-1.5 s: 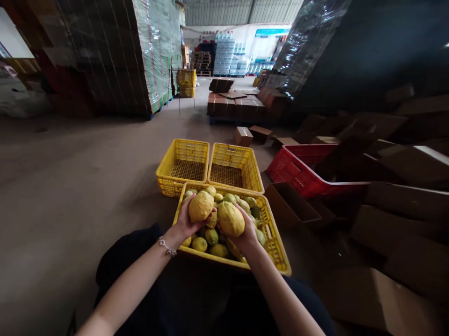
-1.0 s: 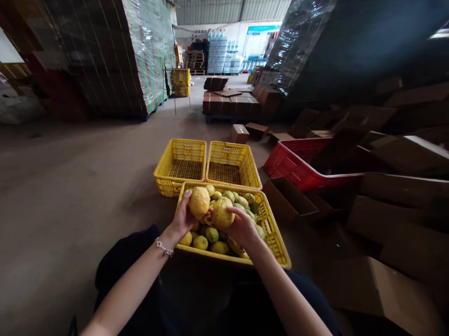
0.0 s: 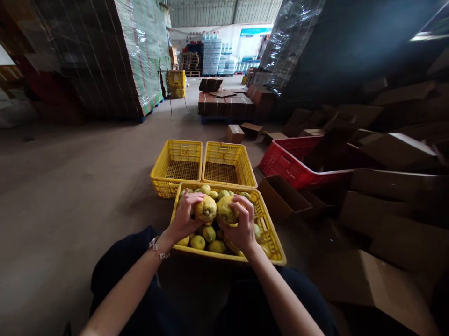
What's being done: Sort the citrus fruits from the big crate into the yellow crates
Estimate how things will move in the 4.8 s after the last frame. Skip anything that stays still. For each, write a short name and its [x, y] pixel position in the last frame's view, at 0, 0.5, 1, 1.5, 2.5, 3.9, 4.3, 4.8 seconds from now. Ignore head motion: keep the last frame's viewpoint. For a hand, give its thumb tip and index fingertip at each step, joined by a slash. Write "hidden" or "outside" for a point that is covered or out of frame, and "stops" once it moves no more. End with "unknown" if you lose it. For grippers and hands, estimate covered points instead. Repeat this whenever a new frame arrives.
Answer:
golden-yellow citrus fruit: [205, 208] [203, 208] [201, 212] [195, 207] [192, 209] [190, 211] [197, 218] [198, 215]
ridged greenish-yellow citrus fruit: [227, 210] [226, 210] [222, 221] [220, 212] [225, 215] [225, 216] [208, 212] [200, 208]
left hand: [210, 223]/[198, 202] [207, 211]/[201, 200] [199, 199]/[207, 210] [193, 192]/[201, 193] [185, 196]/[195, 197] [187, 200]/[198, 198] [194, 205]/[203, 198] [193, 204]/[202, 199]
right hand: [221, 214]/[227, 205] [216, 214]/[225, 198] [219, 206]/[212, 212] [225, 203]/[216, 200] [228, 205]/[225, 202] [228, 202]/[225, 204] [210, 207]/[206, 201] [192, 229]/[204, 207]

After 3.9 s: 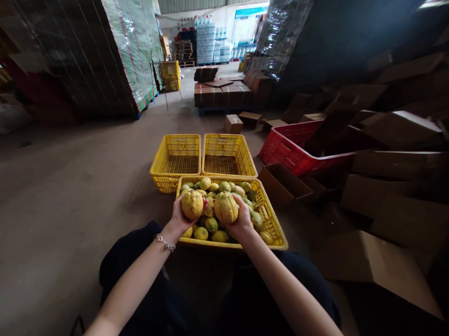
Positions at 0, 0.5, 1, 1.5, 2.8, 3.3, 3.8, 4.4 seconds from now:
golden-yellow citrus fruit: [192, 204] [200, 211] [201, 208] [229, 199] hidden [188, 170] stops
ridged greenish-yellow citrus fruit: [226, 207] [209, 204] [201, 200] [192, 197] [172, 195] [177, 199] [210, 163] [220, 161]
left hand: [188, 194]/[198, 191] [194, 198]/[203, 191] [193, 198]/[202, 192] [187, 186]/[193, 179] [162, 188]/[167, 181] [168, 194]/[174, 188] [206, 161]/[212, 162] [209, 209]/[204, 201]
right hand: [228, 193]/[226, 195] [210, 199]/[206, 193] [193, 221]/[204, 199] [237, 188]/[227, 188] unknown

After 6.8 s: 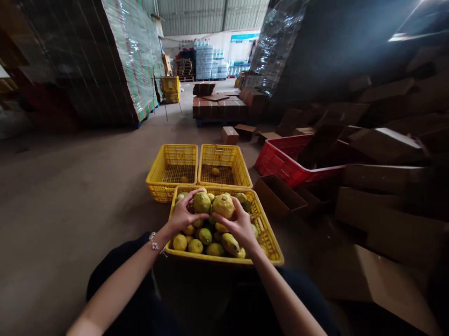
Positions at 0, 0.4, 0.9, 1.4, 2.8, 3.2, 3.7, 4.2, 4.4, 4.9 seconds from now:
large bumpy yellow citrus fruit: [223, 206] [221, 210] [222, 210] [220, 212] [225, 210] [221, 213] [217, 214] [229, 217] [226, 216] [221, 211]
small green citrus fruit: [201, 203] [200, 206] [200, 207] [199, 210] [200, 219] [200, 219] [200, 219] [200, 219] [205, 216] [190, 201]
left hand: [212, 221]/[207, 194] [208, 219]/[207, 196] [209, 221]/[207, 196] [203, 211]/[208, 205] unknown
right hand: [212, 215]/[220, 202] [209, 216]/[221, 199] [210, 215]/[222, 198] [222, 202]/[212, 206] [235, 197]/[215, 205] [233, 199]/[217, 205] [221, 202]/[212, 203] [237, 206]/[221, 208] [233, 207]/[220, 208] [220, 204]/[214, 205]

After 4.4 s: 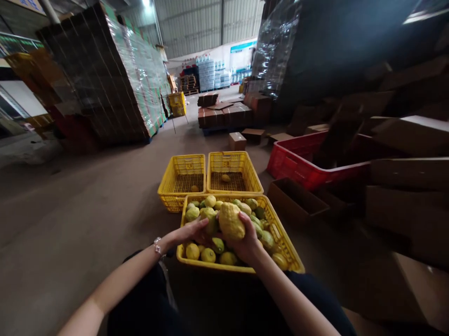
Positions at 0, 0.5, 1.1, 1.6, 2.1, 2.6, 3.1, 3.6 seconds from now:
large bumpy yellow citrus fruit: [231, 221] [226, 216] [218, 213] [218, 220] [220, 223] [223, 213] [216, 215] [217, 221]
small green citrus fruit: [208, 221] [193, 207] [194, 212] [196, 216] [197, 217] [198, 211] [194, 213] [197, 218]
left hand: [208, 217]/[218, 225] [200, 211]/[202, 208] [207, 225]/[201, 208] [196, 211]/[203, 214] [201, 214]/[206, 211] [203, 225]/[200, 205] [197, 207]/[205, 206] [204, 214]/[204, 212]
right hand: [236, 211]/[225, 213] [224, 209]/[220, 210] [210, 221]/[218, 203] [216, 210]/[218, 207] [216, 209]/[218, 210] [214, 222]/[226, 205] [219, 212]/[217, 206] [211, 219]/[212, 216]

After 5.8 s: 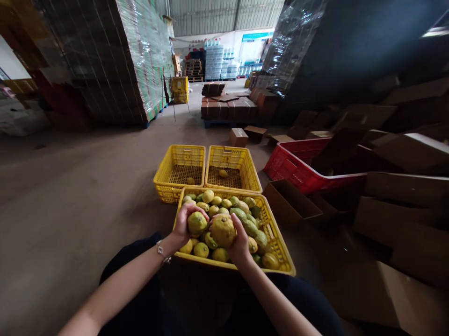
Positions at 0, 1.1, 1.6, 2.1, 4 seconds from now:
large bumpy yellow citrus fruit: [222, 230] [219, 233] [226, 219] [229, 217] [226, 224]
small green citrus fruit: [197, 224] [197, 228] [192, 213] [189, 210] [195, 212]
left hand: [195, 201]/[201, 214] [198, 211]/[206, 222] [187, 202]/[195, 203] [186, 200]/[197, 203] [191, 204]/[201, 203]
right hand: [231, 213]/[217, 217] [225, 220]/[213, 224] [232, 208]/[225, 208] stops

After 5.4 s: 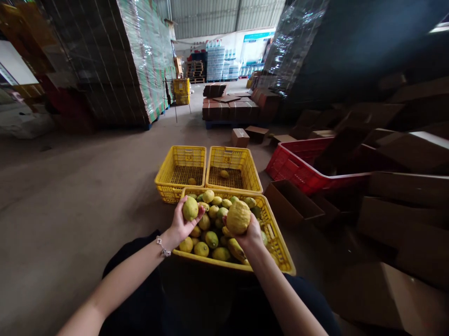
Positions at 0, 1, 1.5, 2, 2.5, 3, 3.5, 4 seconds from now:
large bumpy yellow citrus fruit: [238, 217] [231, 220] [228, 221] [222, 229] [224, 224] [218, 214] stops
small green citrus fruit: [190, 209] [190, 210] [190, 212] [196, 224] [196, 219] [193, 210] stops
left hand: [188, 197]/[191, 199] [187, 201]/[198, 201] [189, 199]/[196, 202] [200, 207]/[201, 214] [195, 198]/[204, 205] [189, 201]/[202, 199] stops

